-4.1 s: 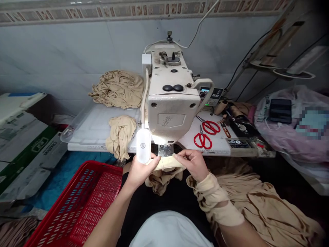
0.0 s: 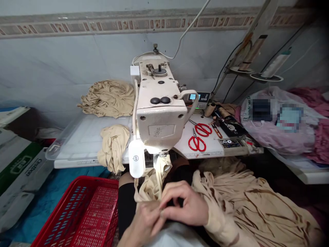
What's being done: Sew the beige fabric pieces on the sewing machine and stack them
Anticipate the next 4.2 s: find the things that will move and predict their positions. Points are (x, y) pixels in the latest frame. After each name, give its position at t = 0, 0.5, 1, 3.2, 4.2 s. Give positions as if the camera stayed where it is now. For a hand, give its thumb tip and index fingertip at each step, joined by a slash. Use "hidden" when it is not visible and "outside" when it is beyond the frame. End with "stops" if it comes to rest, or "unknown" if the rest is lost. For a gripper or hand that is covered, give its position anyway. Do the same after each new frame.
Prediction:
beige fabric piece: (154, 180) (162, 200) (172, 196) (164, 170) (175, 199)
left hand: (163, 214)/(165, 218) (148, 197)/(146, 205) (151, 197)/(147, 203) (151, 158)/(149, 159) (176, 199)/(176, 190)
right hand: (160, 213)/(160, 208) (168, 199)/(176, 199) (178, 162)/(181, 162) (175, 159)/(175, 163) (171, 214)/(185, 212)

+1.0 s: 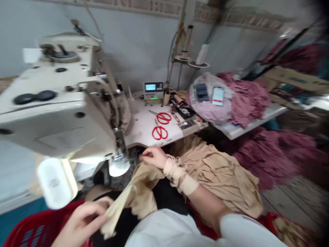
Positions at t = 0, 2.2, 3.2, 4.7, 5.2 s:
beige fabric piece: (136, 196) (124, 172) (136, 199) (126, 177) (128, 171)
left hand: (111, 209)/(108, 217) (104, 166)/(105, 167) (135, 200)/(137, 189) (107, 165)/(105, 168) unknown
right hand: (139, 158)/(144, 157) (135, 156)/(137, 160) (131, 218)/(147, 207) (135, 152)/(140, 156) (137, 149)/(140, 153)

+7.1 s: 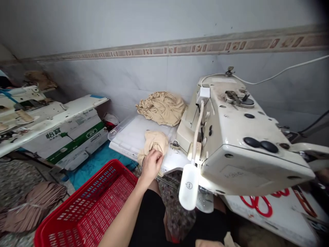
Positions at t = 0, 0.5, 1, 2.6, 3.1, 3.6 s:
beige fabric piece: (155, 145) (156, 149) (159, 153) hidden hidden (188, 242)
left hand: (161, 157)/(162, 159) (160, 161)/(163, 160) (157, 140)/(155, 142) unknown

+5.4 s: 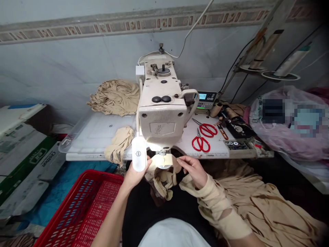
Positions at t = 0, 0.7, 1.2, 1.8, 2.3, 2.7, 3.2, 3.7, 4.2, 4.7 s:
beige fabric piece: (163, 173) (165, 193) (167, 198) (165, 182) (169, 172) (169, 170) (159, 172) (166, 196) (176, 181) (166, 186)
right hand: (178, 159)/(177, 162) (166, 189)/(170, 202) (171, 190)/(172, 194) (171, 171)/(172, 176) (176, 154)/(176, 157) (177, 154)/(177, 158) (162, 203)/(160, 196) (169, 199)/(172, 196) (199, 154)/(203, 162) (166, 190)/(170, 194)

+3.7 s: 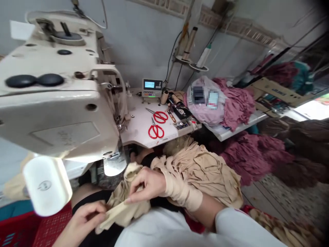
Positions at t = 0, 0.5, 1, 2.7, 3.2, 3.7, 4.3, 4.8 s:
beige fabric piece: (126, 202) (133, 182) (123, 193) (120, 173) (123, 171) (114, 175) (116, 194) (131, 204)
left hand: (107, 212)/(104, 221) (96, 208)/(91, 218) (123, 194)/(119, 203) (103, 161)/(95, 172) (106, 157)/(102, 164) (91, 177)/(92, 177) (114, 210)/(113, 214) (129, 199)/(127, 204)
right hand: (126, 209)/(131, 200) (152, 145)/(157, 151) (123, 198)/(130, 198) (129, 153)/(132, 158) (132, 150)/(135, 155) (137, 158)/(137, 158) (121, 189)/(120, 201) (132, 200)/(136, 202)

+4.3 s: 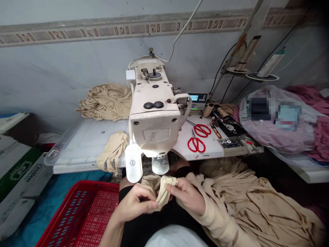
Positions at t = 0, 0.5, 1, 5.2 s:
beige fabric piece: (160, 190) (170, 207) (163, 191) (185, 200)
left hand: (158, 203)/(156, 207) (169, 200)/(166, 205) (155, 185)/(159, 182) unknown
right hand: (166, 187)/(162, 198) (172, 202)/(175, 207) (167, 180)/(171, 188) (232, 158)/(233, 161)

